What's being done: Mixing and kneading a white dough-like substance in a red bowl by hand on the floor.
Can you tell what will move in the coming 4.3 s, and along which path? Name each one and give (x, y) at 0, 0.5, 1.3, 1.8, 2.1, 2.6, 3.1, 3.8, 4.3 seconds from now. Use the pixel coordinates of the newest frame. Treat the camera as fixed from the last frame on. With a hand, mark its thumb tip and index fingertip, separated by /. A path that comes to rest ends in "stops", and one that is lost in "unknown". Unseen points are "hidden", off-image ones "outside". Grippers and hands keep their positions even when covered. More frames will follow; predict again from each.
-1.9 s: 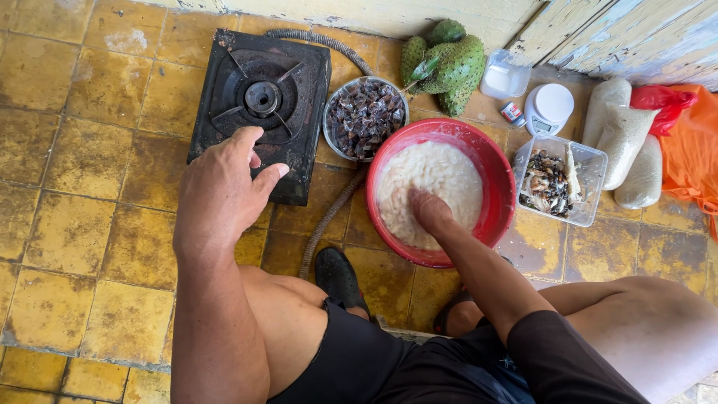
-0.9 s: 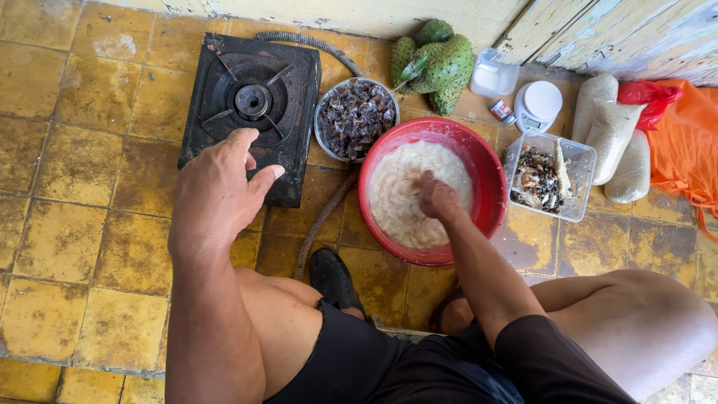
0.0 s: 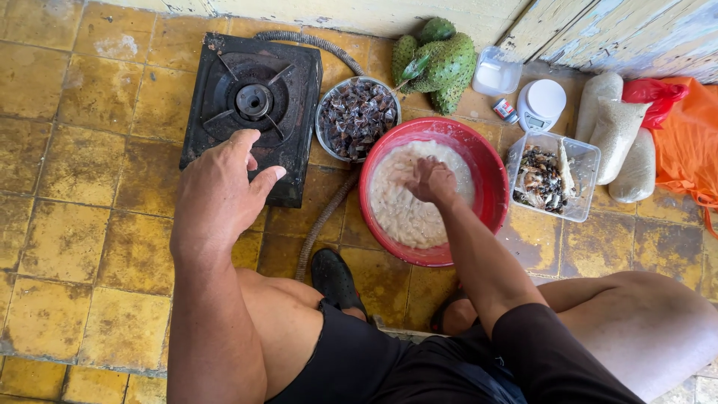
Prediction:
left hand: (274, 169)/(256, 136) (278, 171)/(259, 139) (285, 167)/(267, 132) (274, 173)/(251, 139) (284, 174)/(265, 139) (279, 174)/(259, 140) (289, 170)/(269, 137) stops
right hand: (409, 185)/(428, 166) (406, 223)/(413, 219) (421, 222)/(428, 224) (422, 218)/(438, 194) (407, 215)/(415, 215) (409, 195)/(427, 172) (424, 205)/(430, 208) (402, 223)/(408, 229) (404, 189)/(403, 168)

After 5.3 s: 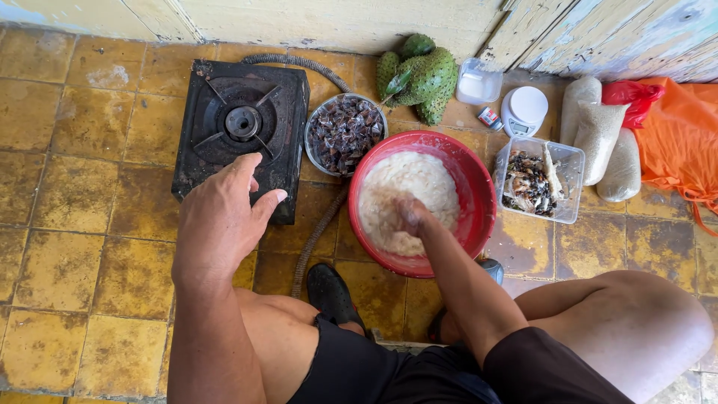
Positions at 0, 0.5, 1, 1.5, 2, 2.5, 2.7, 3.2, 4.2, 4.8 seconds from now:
right hand: (402, 189)/(394, 205) (383, 224)/(386, 190) (403, 228)/(406, 232) (403, 197)/(405, 180) (408, 237)/(417, 225) (392, 222)/(391, 210) (385, 240)/(373, 215) (398, 201)/(394, 188) (365, 223)/(374, 199) (393, 204)/(384, 191)

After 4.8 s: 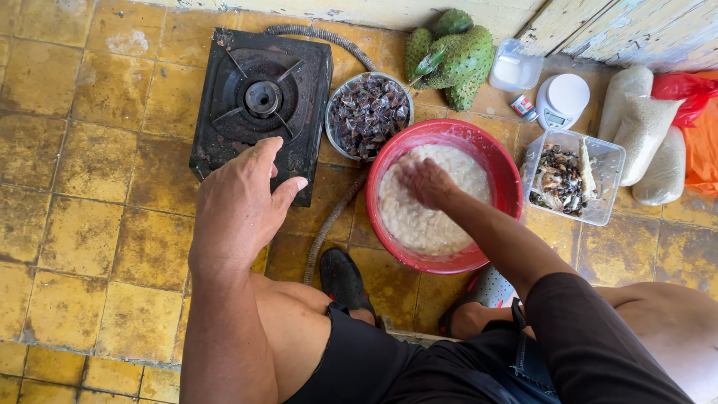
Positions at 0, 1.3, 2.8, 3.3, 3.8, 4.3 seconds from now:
left hand: (295, 182)/(276, 145) (295, 184)/(276, 144) (307, 187)/(289, 149) (335, 187)/(314, 146) (361, 190)/(346, 145) (401, 244)/(395, 259)
right hand: (412, 191)/(403, 177) (432, 223)/(433, 198) (409, 195)/(417, 175) (436, 207)/(436, 184) (440, 183)/(418, 165) (445, 181)/(450, 188)

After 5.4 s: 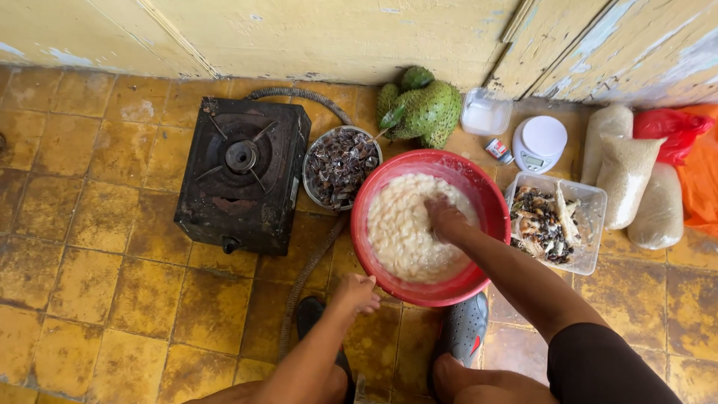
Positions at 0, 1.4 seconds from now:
left hand: (374, 276)/(372, 283) (251, 303)/(251, 255)

